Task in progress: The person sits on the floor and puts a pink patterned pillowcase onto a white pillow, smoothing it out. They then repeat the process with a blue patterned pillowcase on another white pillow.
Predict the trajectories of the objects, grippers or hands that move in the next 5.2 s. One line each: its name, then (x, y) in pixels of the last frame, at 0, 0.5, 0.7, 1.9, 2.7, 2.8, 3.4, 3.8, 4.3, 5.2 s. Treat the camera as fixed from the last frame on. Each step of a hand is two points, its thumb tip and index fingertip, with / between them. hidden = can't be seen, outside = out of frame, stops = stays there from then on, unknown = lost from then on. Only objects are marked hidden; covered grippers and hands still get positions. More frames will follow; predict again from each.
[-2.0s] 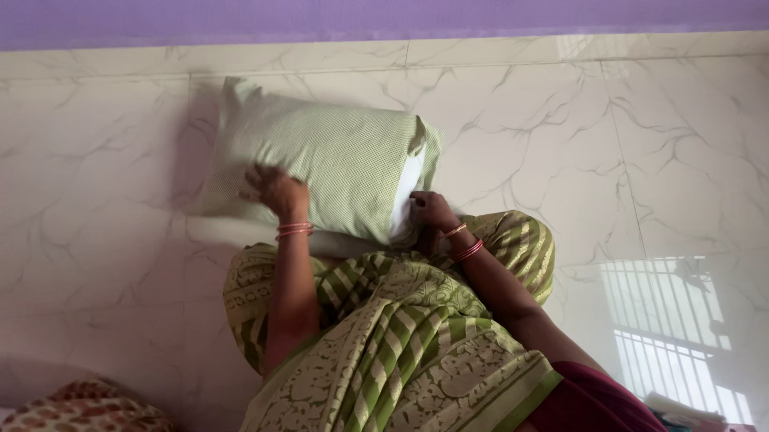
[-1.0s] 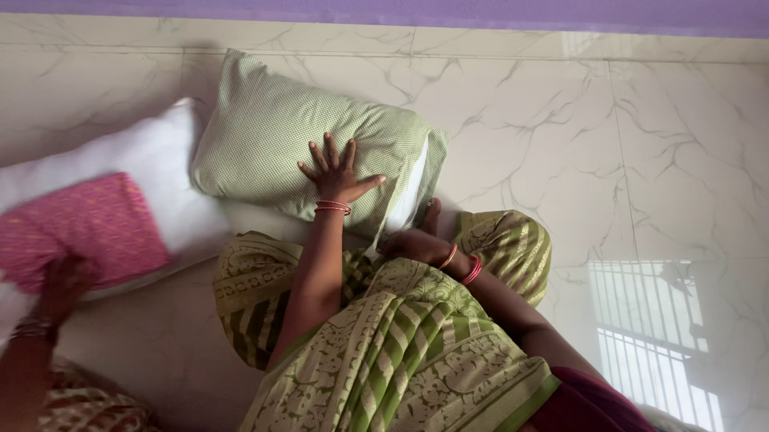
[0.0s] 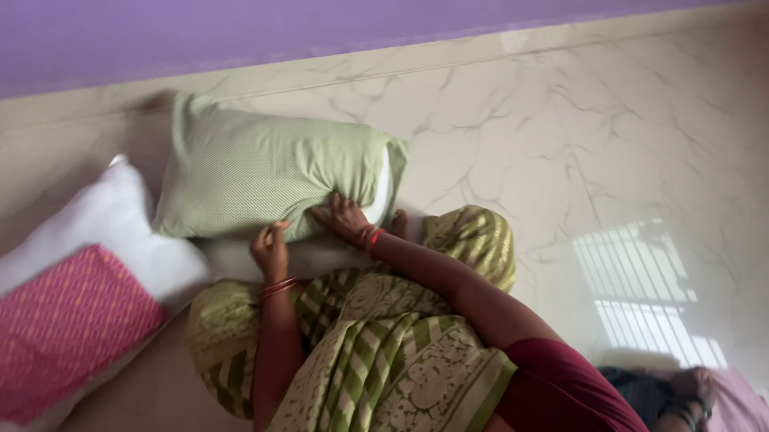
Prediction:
green checked pillow: (279, 174) (432, 120) (540, 139) (560, 290) stops
white pillow: (96, 246) (96, 246) (96, 246) (96, 246) (37, 321) (74, 292) (249, 186) (219, 183) stops
pink patterned pillowcase: (66, 330) (66, 330) (66, 330) (66, 330) (45, 312) (84, 277) (290, 189) (296, 179) (294, 180) (332, 175)
left hand: (276, 223)/(283, 223) (262, 231)/(266, 232) (270, 228)/(274, 228) (257, 225)/(245, 218) (128, 287)/(91, 311) (161, 267)/(139, 274) (322, 234)/(303, 224) (300, 230)/(301, 229) (319, 230)/(316, 233) (313, 223)/(309, 227)
right hand: (329, 214)/(309, 203) (443, 169)/(445, 165) (503, 191)/(508, 188) (381, 213)/(387, 196) (372, 215)/(376, 194) (374, 217)/(378, 196) (352, 231)/(350, 196) (348, 226)/(349, 216) (338, 246)/(333, 234) (418, 180)/(409, 185)

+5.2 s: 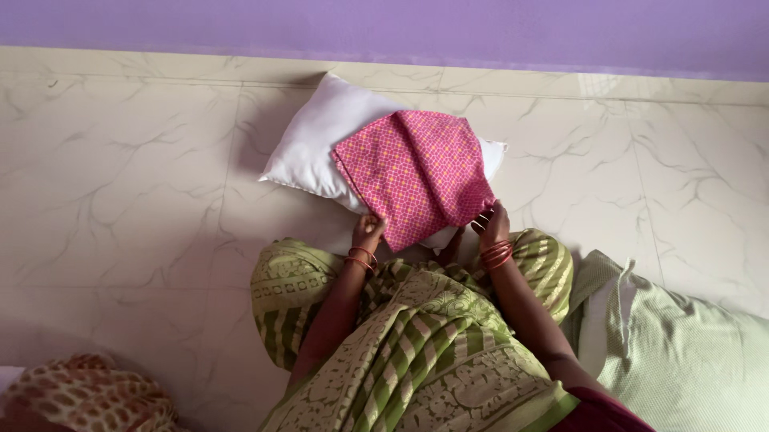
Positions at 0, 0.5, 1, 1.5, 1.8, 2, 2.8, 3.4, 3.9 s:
pink patterned pillowcase: (415, 174) (395, 185) (395, 182) (393, 184) (395, 182) (391, 183) (384, 196) (345, 218) (290, 202)
left hand: (383, 215)/(379, 217) (327, 223)/(317, 215) (335, 190)/(321, 185) (326, 171)/(310, 168) (327, 168)/(321, 169) (401, 225)/(400, 227) (342, 261)/(337, 264) (194, 247)/(182, 236) (141, 187)/(40, 175)
right hand: (497, 200)/(487, 203) (489, 213)/(502, 203) (461, 216)/(470, 202) (462, 217)/(469, 202) (462, 216)/(469, 201) (466, 211)/(476, 199) (440, 142)/(434, 119) (481, 208)/(472, 202) (446, 139)/(441, 114)

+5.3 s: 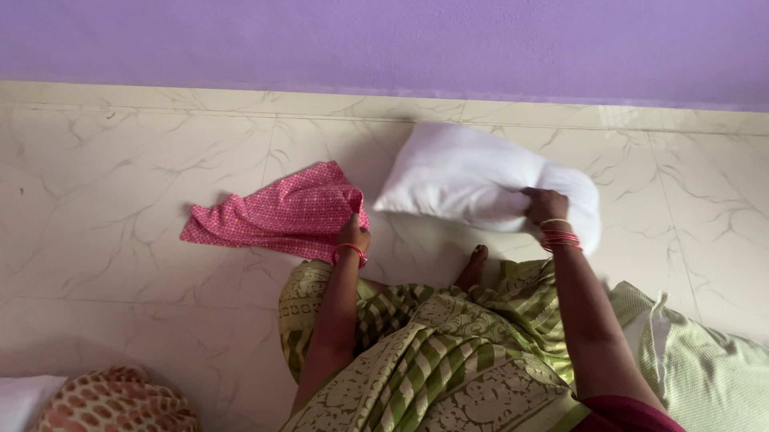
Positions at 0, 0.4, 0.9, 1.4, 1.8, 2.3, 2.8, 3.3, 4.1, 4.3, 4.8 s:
white pillow: (487, 182) (529, 214) (535, 208) (491, 237) (493, 241) (493, 241) (520, 231) (529, 228) (554, 225) (551, 228) (546, 230)
pink patterned pillowcase: (291, 214) (337, 221) (340, 220) (327, 224) (327, 224) (327, 224) (337, 223) (370, 192) (361, 192) (349, 194) (344, 195)
left hand: (365, 224)/(358, 209) (419, 259)/(416, 253) (398, 236)/(394, 230) (378, 223)/(388, 224) (411, 245)/(404, 220) (426, 254)/(432, 224) (390, 208)/(360, 205) (411, 203)/(408, 199) (341, 198)/(307, 194) (365, 214)/(359, 216) (374, 218)/(373, 221)
right hand: (526, 208)/(518, 193) (482, 249)/(486, 207) (483, 202)/(478, 178) (471, 264)/(458, 239) (479, 257)/(463, 212) (465, 255)/(460, 215) (494, 237)/(507, 198) (500, 232)/(517, 197) (509, 217)/(529, 189) (505, 219)/(524, 187) (502, 222)/(518, 188)

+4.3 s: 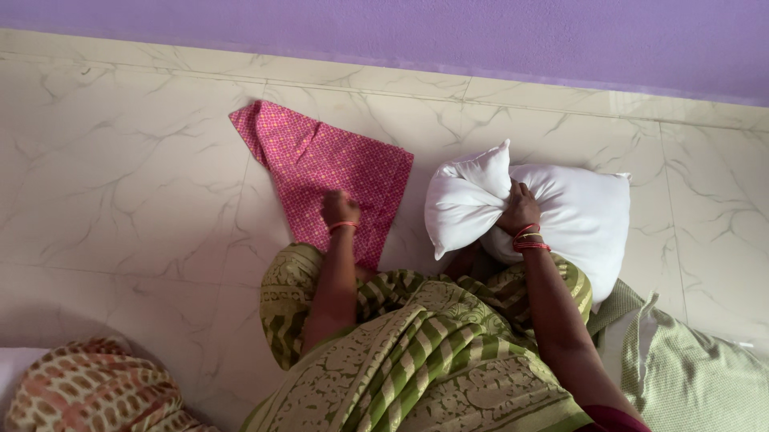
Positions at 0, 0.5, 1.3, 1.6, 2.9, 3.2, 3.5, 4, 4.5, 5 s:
white pillow: (531, 218) (526, 220) (463, 216) (466, 208) (480, 213) (487, 212) (443, 217) (459, 223) (428, 214) (432, 219)
pink patterned pillowcase: (334, 178) (330, 178) (311, 172) (313, 180) (328, 196) (377, 196) (396, 145) (370, 175) (336, 182) (345, 175)
left hand: (350, 199)/(344, 200) (359, 204)/(358, 207) (347, 202)/(345, 201) (357, 214)/(350, 206) (413, 203)/(414, 202) (433, 249)/(436, 237) (376, 215)/(330, 204) (392, 227)/(388, 221) (371, 237)/(365, 233) (367, 249)/(364, 241)
right hand: (488, 209)/(507, 179) (485, 212)/(502, 179) (399, 218)/(396, 188) (403, 200)/(411, 169) (400, 252)/(394, 226) (401, 207)/(399, 196) (418, 155)/(416, 152) (396, 186)/(412, 169) (455, 184)/(479, 173) (463, 221)/(478, 204)

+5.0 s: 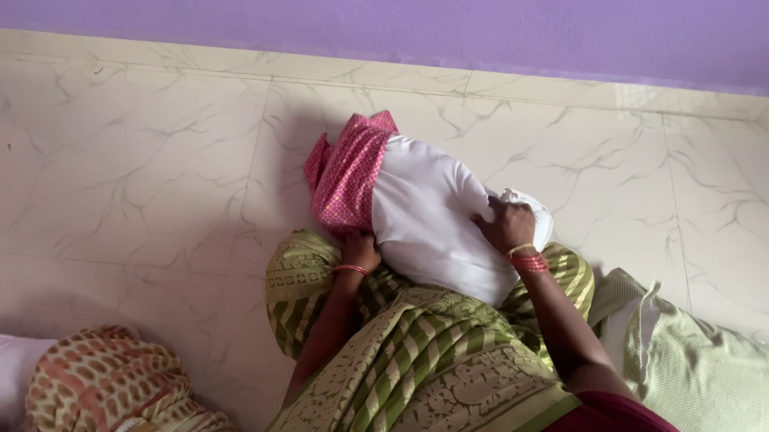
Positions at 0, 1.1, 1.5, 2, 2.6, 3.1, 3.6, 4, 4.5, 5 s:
white pillow: (439, 216) (463, 235) (454, 216) (452, 198) (452, 189) (443, 209) (432, 224) (422, 244) (423, 268) (413, 241)
pink patterned pillowcase: (348, 174) (363, 180) (368, 154) (389, 133) (383, 130) (352, 129) (356, 135) (356, 143) (354, 174) (320, 185)
left hand: (374, 248)/(371, 240) (446, 221)/(449, 216) (429, 206)/(433, 202) (394, 219)/(393, 212) (409, 204)/(407, 211) (363, 171)/(345, 158) (374, 153)/(366, 148) (398, 171)/(402, 164) (401, 233)/(403, 230) (375, 250)/(345, 225)
right hand: (471, 217)/(485, 199) (455, 275)/(449, 264) (479, 221)/(487, 204) (444, 237)/(461, 195) (458, 206)/(455, 174) (502, 199)/(502, 168) (464, 225)/(465, 191) (427, 239)/(413, 208) (399, 234)/(391, 230) (443, 210)/(440, 218)

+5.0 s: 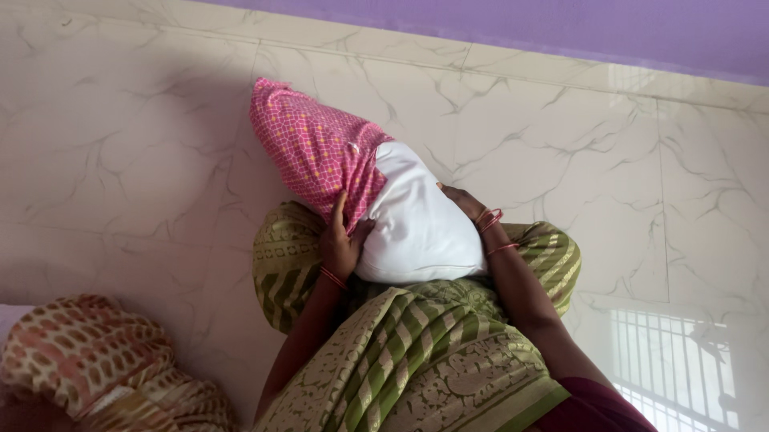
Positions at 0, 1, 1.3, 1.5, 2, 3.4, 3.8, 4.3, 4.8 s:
white pillow: (408, 216) (421, 191) (427, 196) (430, 197) (437, 205) (425, 246) (443, 232) (445, 220) (457, 212)
pink patterned pillowcase: (318, 150) (406, 99) (412, 104) (410, 109) (405, 115) (420, 134) (453, 130) (456, 125) (464, 122)
left hand: (372, 223)/(342, 195) (374, 207)/(372, 200) (377, 166)/(376, 158) (378, 178)/(378, 173) (384, 196)/(382, 190) (463, 224)/(465, 205) (438, 189)/(435, 185) (378, 193)/(375, 195) (391, 202)/(394, 200)
right hand: (440, 187)/(434, 195) (424, 230)/(399, 218) (429, 241)/(407, 226) (437, 237)/(417, 222) (445, 201)/(483, 157) (440, 211)/(443, 190) (468, 202)/(473, 189) (461, 226)/(471, 199) (429, 254)/(418, 215)

